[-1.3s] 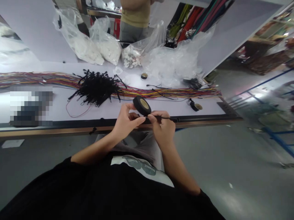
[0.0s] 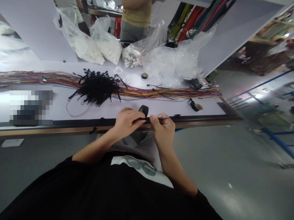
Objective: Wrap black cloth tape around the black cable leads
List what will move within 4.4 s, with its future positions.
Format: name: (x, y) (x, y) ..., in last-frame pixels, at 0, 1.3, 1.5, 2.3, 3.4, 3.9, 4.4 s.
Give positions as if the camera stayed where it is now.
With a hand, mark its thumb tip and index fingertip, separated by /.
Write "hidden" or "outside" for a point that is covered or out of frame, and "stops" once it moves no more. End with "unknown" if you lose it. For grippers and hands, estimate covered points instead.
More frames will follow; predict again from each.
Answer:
large black cloth tape roll: (143, 112) (148, 132) (147, 116) hidden (142, 107) (141, 113) (149, 127)
black cable lead: (155, 119) (163, 119) (161, 121) (162, 120) (163, 117) (167, 114) (170, 115)
left hand: (144, 120)/(143, 120) (142, 141)/(146, 124) (146, 122)/(144, 122) unknown

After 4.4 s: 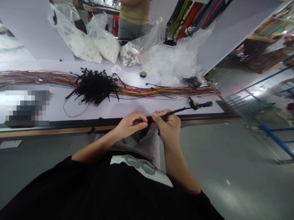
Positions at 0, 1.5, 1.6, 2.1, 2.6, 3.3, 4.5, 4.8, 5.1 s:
large black cloth tape roll: (147, 126) (150, 125) (151, 124) (148, 117) (151, 113) (166, 105) (147, 109) (187, 108) (204, 112)
black cable lead: (168, 114) (162, 106) (161, 106) (150, 96) (142, 99) (154, 106) (136, 102) (106, 78) (97, 84)
left hand: (149, 130)/(146, 123) (148, 119)/(145, 118) (148, 120)/(144, 118) (141, 113)/(140, 117) (143, 120)/(138, 120) (146, 125)/(139, 130) (126, 110)/(124, 111) (100, 92)/(97, 95) (97, 85)/(88, 88)
right hand: (152, 114)/(155, 117) (148, 116)/(144, 112) (148, 116)/(143, 114) (144, 117)/(141, 111) (144, 117)/(142, 117) (156, 108)/(154, 110) (141, 106)/(141, 109) (180, 105)/(180, 104) (198, 110)/(202, 108)

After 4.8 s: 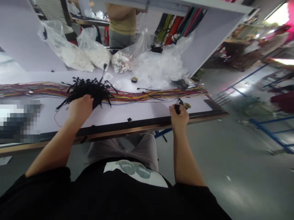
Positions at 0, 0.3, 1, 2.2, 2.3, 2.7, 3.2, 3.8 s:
large black cloth tape roll: (177, 109) (193, 112) (171, 102) (163, 99) (164, 98) (148, 117) (145, 113) (136, 117)
black cable lead: (97, 86) (89, 91) hidden hidden hidden hidden hidden hidden
black cable lead: hidden hidden hidden (156, 98) (156, 94) (129, 100) (135, 118) (132, 112)
left hand: (92, 99)/(90, 103) (89, 93)/(80, 96) (70, 109)/(61, 104) (131, 109)/(133, 107) (134, 109)/(135, 106) (142, 102)/(142, 106) (141, 119)/(139, 119) (130, 114)/(131, 114)
right hand: (170, 107)/(171, 106) (188, 110)/(191, 109) (166, 102)/(171, 98) (162, 101)/(162, 94) (160, 102)/(162, 95) (144, 117)/(147, 109) (142, 113)/(149, 104) (138, 121)/(136, 113)

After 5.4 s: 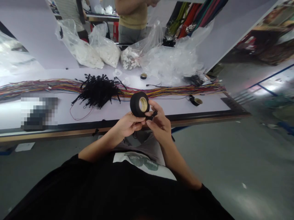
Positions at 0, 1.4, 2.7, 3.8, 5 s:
large black cloth tape roll: (140, 105) (134, 127) (139, 132) (142, 130) (137, 108)
black cable lead: (143, 120) (145, 120) (148, 117) (153, 116) (153, 114)
left hand: (147, 119)/(145, 117) (137, 147)/(141, 118) (140, 148)/(146, 123) (144, 131)/(145, 120) (142, 116)/(145, 115)
right hand: (146, 118)/(145, 116) (147, 116)/(148, 120) (148, 114)/(151, 117) (149, 114)/(152, 118) (142, 115)/(145, 113)

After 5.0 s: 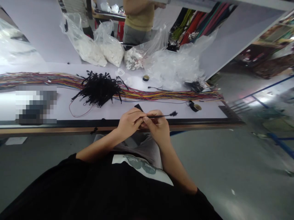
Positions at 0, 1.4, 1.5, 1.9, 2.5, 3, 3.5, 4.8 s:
large black cloth tape roll: (139, 109) (143, 110) (143, 109) (142, 113) (147, 127) (145, 118) (143, 110) (148, 136)
black cable lead: (154, 117) (163, 119) (164, 120) (165, 119) (167, 117) (166, 119) (166, 119) (169, 120)
left hand: (143, 117)/(146, 117) (144, 118)/(142, 108) (144, 116)/(137, 105) (141, 108)/(143, 116) (149, 134)/(150, 122) (143, 120)/(145, 120) (143, 118)/(145, 117) (145, 122)/(148, 118)
right hand: (144, 117)/(147, 115) (149, 116)/(149, 118) (149, 117)/(149, 120) (151, 118)/(153, 123) (152, 116)/(155, 120) (153, 116)/(156, 121) (149, 116)/(150, 118) (150, 117)/(154, 122)

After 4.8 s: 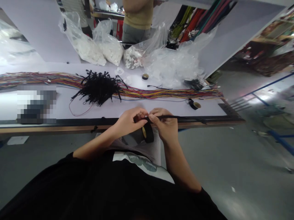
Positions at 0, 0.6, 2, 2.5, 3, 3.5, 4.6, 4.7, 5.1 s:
large black cloth tape roll: (147, 133) (145, 121) (156, 103) (153, 105) stops
black cable lead: (168, 117) (161, 105) (135, 107) (144, 106) (140, 109) (100, 83) hidden hidden hidden
black cable lead: (157, 87) (157, 87) (157, 87) (157, 87) (157, 87) (157, 87) (160, 84) (166, 76) (149, 88)
left hand: (145, 120)/(147, 116) (141, 116)/(138, 120) (139, 122)/(135, 127) (136, 119)/(131, 123) (125, 115)/(125, 113) (102, 94)/(96, 100) (99, 92)/(94, 91) (96, 89)/(90, 85) (123, 94)/(124, 90)
right hand: (149, 114)/(153, 119) (140, 118)/(138, 113) (152, 104)/(149, 98) (137, 111)/(140, 115) (131, 108)/(135, 114) (170, 91)/(168, 92) (164, 89)/(161, 85) (167, 84)/(164, 79) (147, 94)/(145, 97)

